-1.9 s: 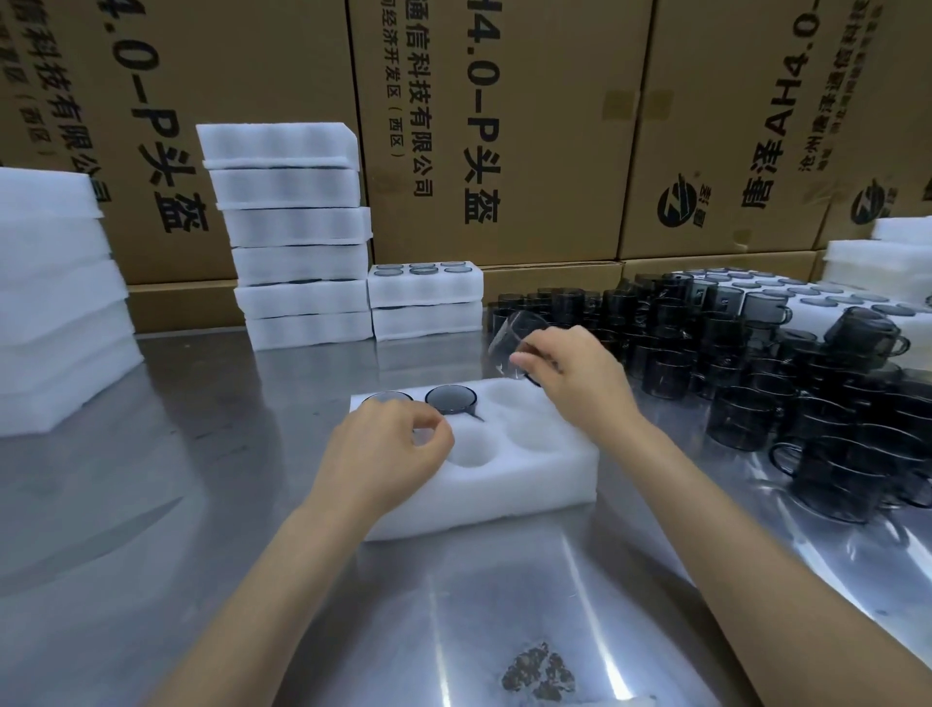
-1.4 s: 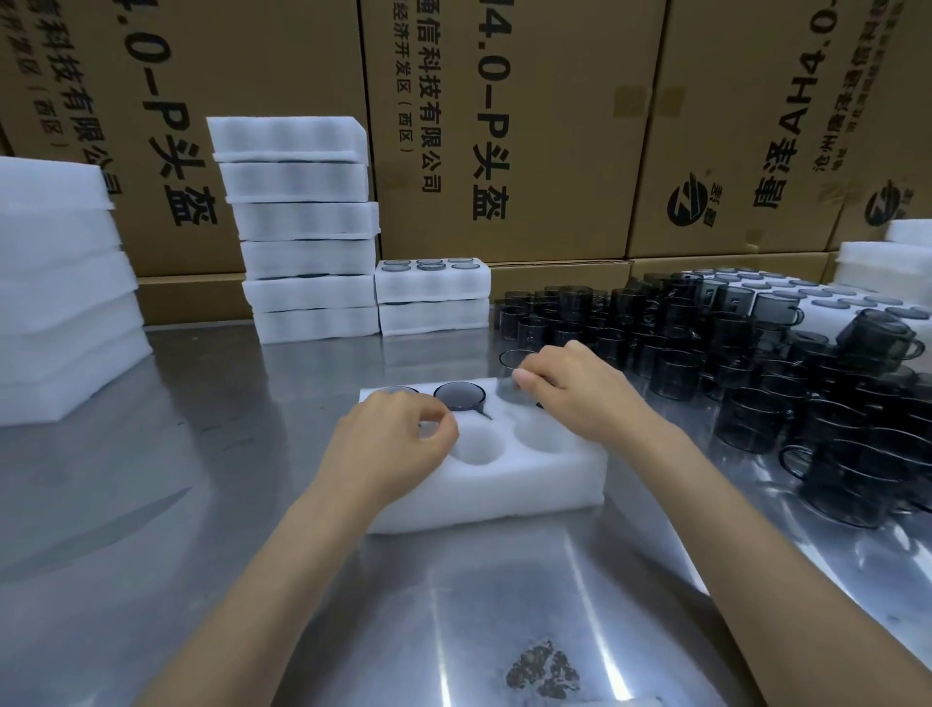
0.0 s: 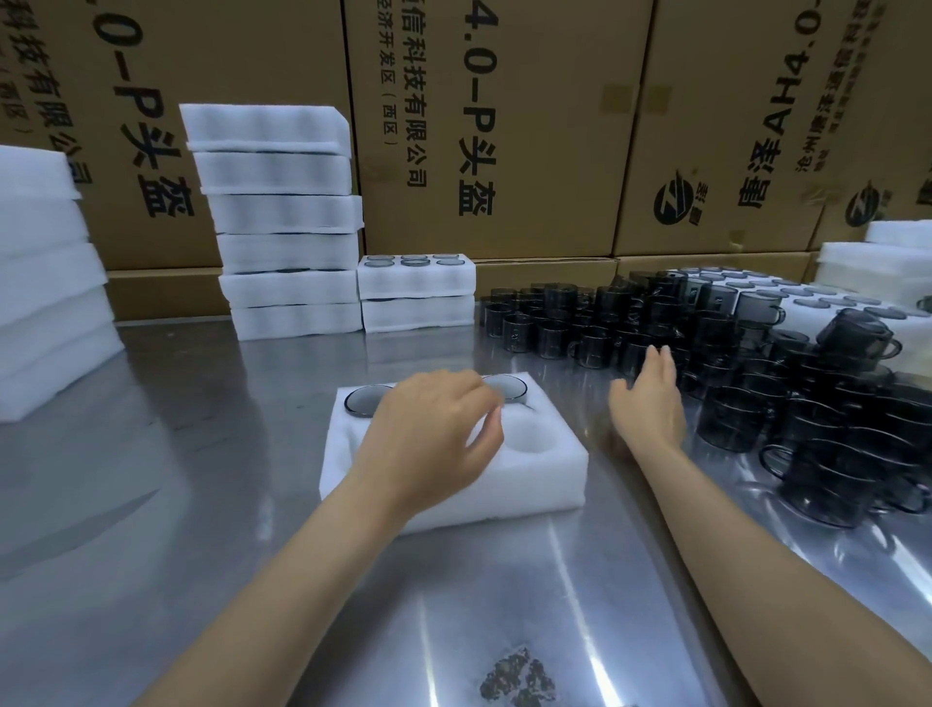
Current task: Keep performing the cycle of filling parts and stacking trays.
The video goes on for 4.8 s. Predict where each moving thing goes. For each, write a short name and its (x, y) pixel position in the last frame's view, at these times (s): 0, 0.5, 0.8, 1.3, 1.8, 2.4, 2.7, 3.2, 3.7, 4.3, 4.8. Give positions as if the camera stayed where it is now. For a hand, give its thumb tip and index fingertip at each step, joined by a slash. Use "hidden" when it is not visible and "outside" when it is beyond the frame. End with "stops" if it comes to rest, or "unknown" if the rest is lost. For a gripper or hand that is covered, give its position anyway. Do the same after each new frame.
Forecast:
smoky glass mug: (658, 373) (615, 380) (467, 317) (357, 434) (355, 441) (363, 440) (362, 458) (373, 450) stops
smoky glass mug: hidden hidden hidden hidden hidden hidden hidden hidden (696, 411) (528, 356) (447, 422)
left hand: (495, 401)/(489, 413) (481, 503)/(505, 487) (429, 532)/(457, 520) (304, 474)/(324, 421) (336, 493)/(353, 403) (352, 518)/(361, 406) (343, 514)/(357, 454) (333, 507)/(357, 443) (339, 500)/(361, 445) stops
right hand: (625, 379)/(653, 347) (597, 356)/(614, 374) (470, 319)/(481, 331) (381, 429)/(387, 439) (381, 429)/(390, 444) (371, 462)/(366, 385) (364, 490)/(353, 421) (501, 351)/(489, 343) (631, 411)/(667, 385) (522, 351)/(539, 360) (409, 419)/(425, 379)

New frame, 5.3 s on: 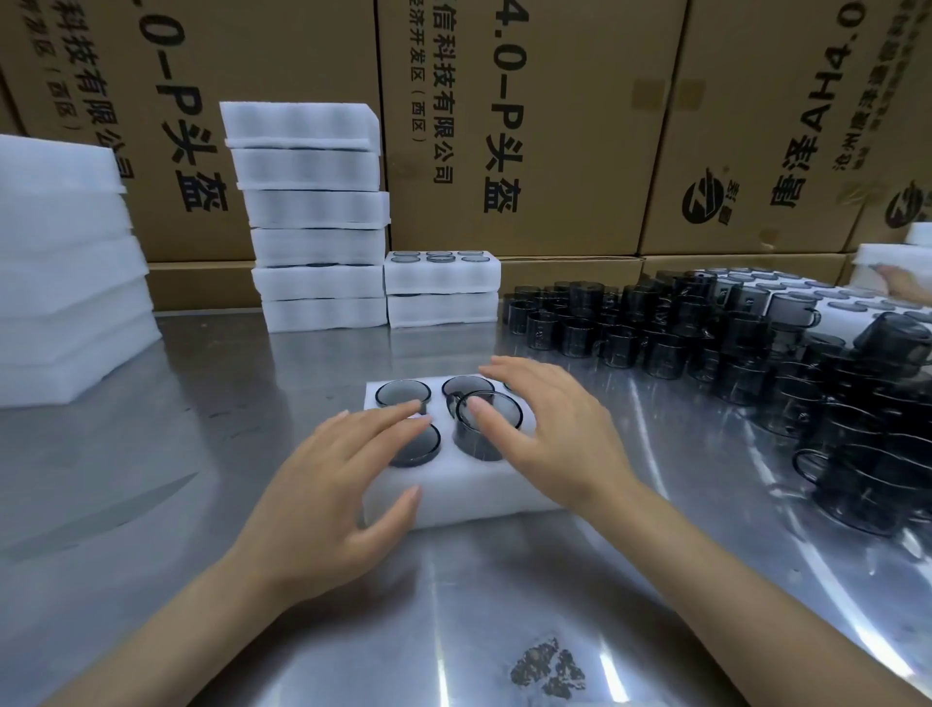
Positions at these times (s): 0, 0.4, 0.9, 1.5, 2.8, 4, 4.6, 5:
white foam tray: (481, 469) (481, 469) (481, 469) (481, 469) (481, 469) (481, 469) (481, 469) (488, 396)
smoky glass mug: (527, 384) (527, 384) (527, 384) (527, 384) (527, 384) (527, 384) (527, 384) (527, 348)
smoky glass mug: (414, 445) (414, 445) (414, 445) (414, 445) (414, 445) (414, 445) (407, 414) (403, 394)
smoky glass mug: (488, 424) (478, 437) (487, 434) (487, 434) (487, 434) (487, 434) (487, 434) (480, 397)
smoky glass mug: hidden hidden hidden (771, 441) (556, 411) hidden (556, 425) (551, 387)
left hand: (417, 485)/(429, 421) (452, 491)/(465, 444) (456, 487)/(468, 438) (459, 484)/(471, 435) (459, 482)/(469, 436) (533, 505)/(517, 437) (488, 443)/(471, 378) (411, 411)/(423, 392)
right hand: (471, 400)/(471, 368) (464, 446)/(456, 393) (569, 371)/(585, 330) (713, 415)/(715, 401) (531, 392)/(527, 367) (527, 420)/(506, 385) (595, 389)/(569, 400) (564, 383)/(549, 364)

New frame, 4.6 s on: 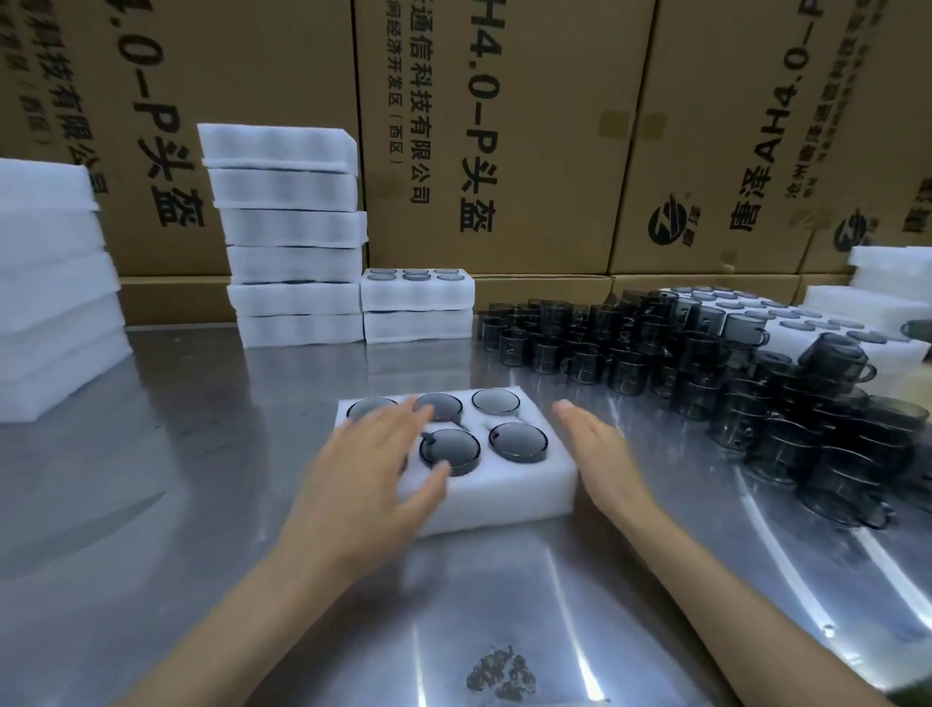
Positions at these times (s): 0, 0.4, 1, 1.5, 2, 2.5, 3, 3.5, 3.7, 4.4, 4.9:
white foam tray: (466, 469) (451, 430) (434, 254) (421, 253) (423, 262) stops
white foam tray: (44, 187) (44, 187) (44, 187) (44, 187) (44, 187) (44, 187) (44, 187) (44, 187) outside outside (305, 463)
smoky glass mug: (495, 401) (491, 367) (479, 231) (449, 230) hidden hidden hidden hidden hidden hidden hidden
smoky glass mug: (371, 432) (368, 420) (385, 229) (378, 241) (385, 245) (374, 240) stops
smoky glass mug: (450, 450) (444, 417) (433, 239) (414, 238) (419, 245) (409, 241) stops
smoky glass mug: (518, 442) (513, 406) (480, 246) (449, 236) (450, 246) (444, 241) stops
left hand: (450, 460)/(437, 397) (379, 429)/(391, 411) (404, 412)/(385, 375) (396, 433)/(383, 401) (411, 430)/(391, 436) (413, 432)/(394, 409) (379, 427)/(384, 412) (54, 223)/(17, 166) (1, 201)/outside (112, 199)/(73, 169) (220, 480)/(254, 437)
right hand: (555, 407)/(531, 417) (524, 403)/(512, 383) (481, 249)/(484, 251) (452, 233)/(466, 244) (465, 238)/(489, 258) (344, 353)/(380, 327) (350, 417)/(372, 389) (323, 462)/(347, 436) (320, 464)/(342, 438) (336, 446)/(351, 441) (517, 384)/(498, 383)

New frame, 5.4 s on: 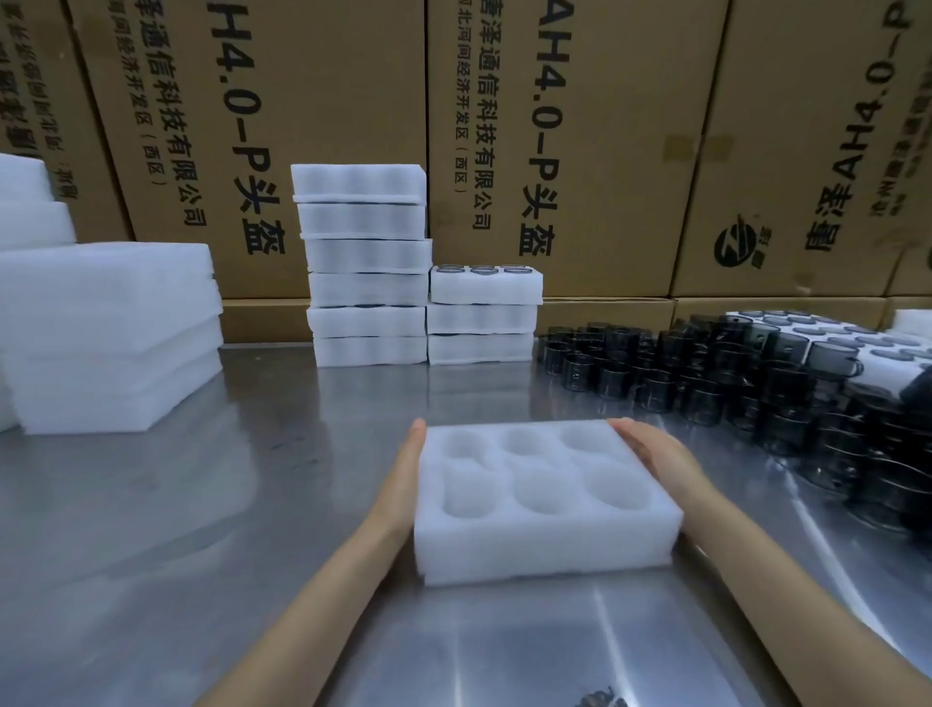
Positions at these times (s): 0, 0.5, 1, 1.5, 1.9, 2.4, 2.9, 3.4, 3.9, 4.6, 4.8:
white foam tray: (542, 496) (562, 512) (568, 504) (566, 513) (565, 514) (587, 499) stops
smoky glass mug: hidden (659, 394) (649, 406) (578, 370) (495, 449) (487, 469) (502, 476) (507, 480) (509, 497) (540, 482) (540, 482)
left hand: (428, 423)/(475, 453) (456, 458)/(442, 420) (456, 459)/(443, 420) (443, 452)/(437, 418) (444, 456)/(459, 427) (442, 456)/(458, 421) (446, 441)/(454, 409) (473, 498)/(492, 442) (470, 514)/(490, 484) (485, 516)/(502, 503) (491, 509)/(503, 505)
right hand: (614, 421)/(599, 424) (637, 395)/(663, 370) (639, 399)/(644, 397) (568, 363)/(579, 380) (466, 424)/(489, 441) (449, 466)/(503, 465) (464, 489)/(502, 442) (480, 499)/(479, 414) (474, 525)/(475, 449) (743, 417)/(763, 381) (747, 391)/(770, 352)

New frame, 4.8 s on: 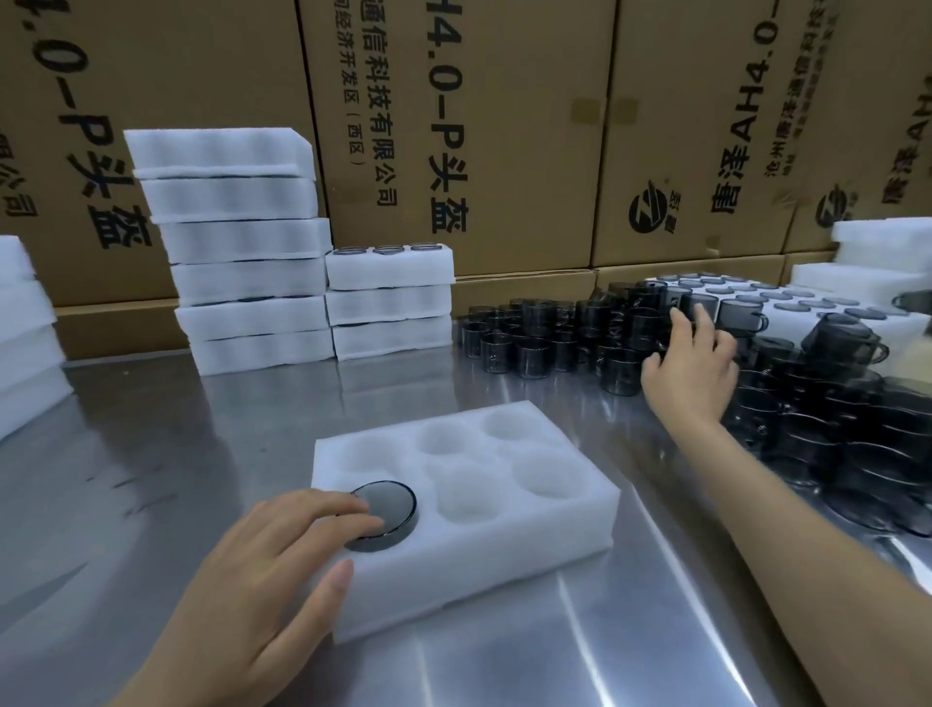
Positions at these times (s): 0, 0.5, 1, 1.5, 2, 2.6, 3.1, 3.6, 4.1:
smoky glass mug: (687, 324) (633, 319) (460, 452) (465, 474) (467, 489) (474, 497) stops
smoky glass mug: hidden hidden hidden hidden hidden (760, 427) (742, 427) (627, 422) (548, 452)
left hand: (349, 545)/(382, 529) (358, 544)/(381, 529) (354, 504)/(374, 510) (353, 507)/(373, 520) (454, 542)/(463, 454) (449, 547)/(454, 497) (446, 539)/(458, 501) (443, 534)/(460, 503) (445, 531)/(462, 503)
right hand: (660, 357)/(680, 314) (630, 329)/(640, 322) (431, 463)/(425, 400) (418, 495)/(448, 441) (478, 480)/(456, 410) (576, 392)/(558, 364) (676, 421)/(705, 408) (625, 399)/(620, 399) (536, 449)/(578, 462)

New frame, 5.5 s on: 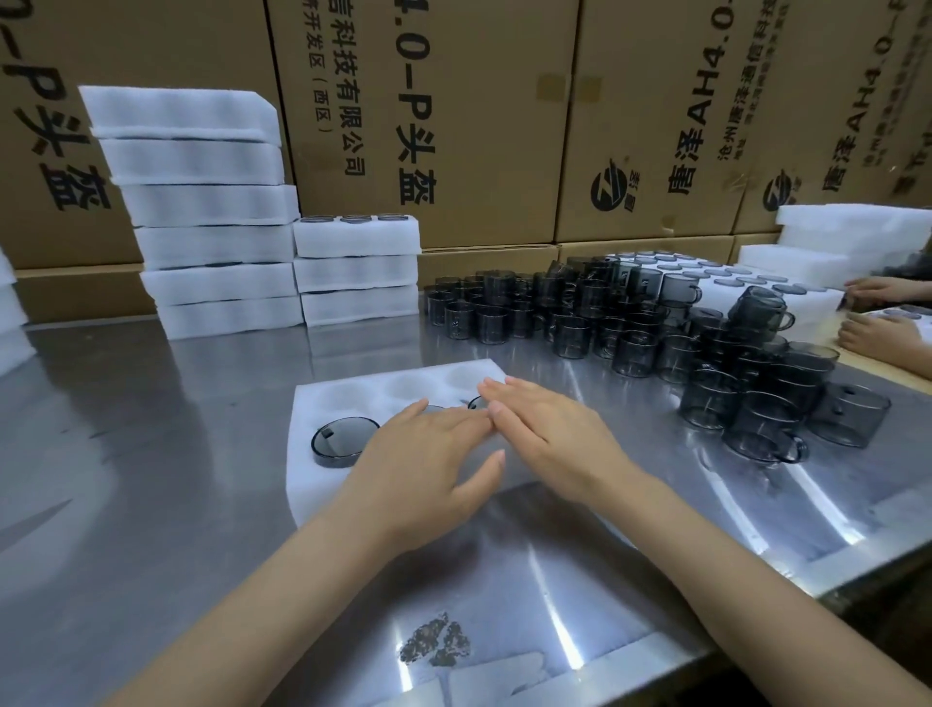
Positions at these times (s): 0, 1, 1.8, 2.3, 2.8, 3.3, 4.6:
smoky glass mug: (711, 398) (589, 404) (523, 339) (465, 358) (466, 361) (473, 367) (471, 373)
left hand: (503, 452)/(508, 419) (482, 482)/(475, 441) (486, 477)/(480, 443) (483, 480)/(481, 443) (481, 423)/(485, 370) (478, 409)/(463, 349) (463, 393)/(466, 394)
right hand: (492, 402)/(472, 384) (576, 389)/(582, 397) (520, 340)/(523, 343) (461, 367)/(461, 365) (457, 366)/(453, 342) (501, 344)/(463, 340) (628, 385)/(663, 367)

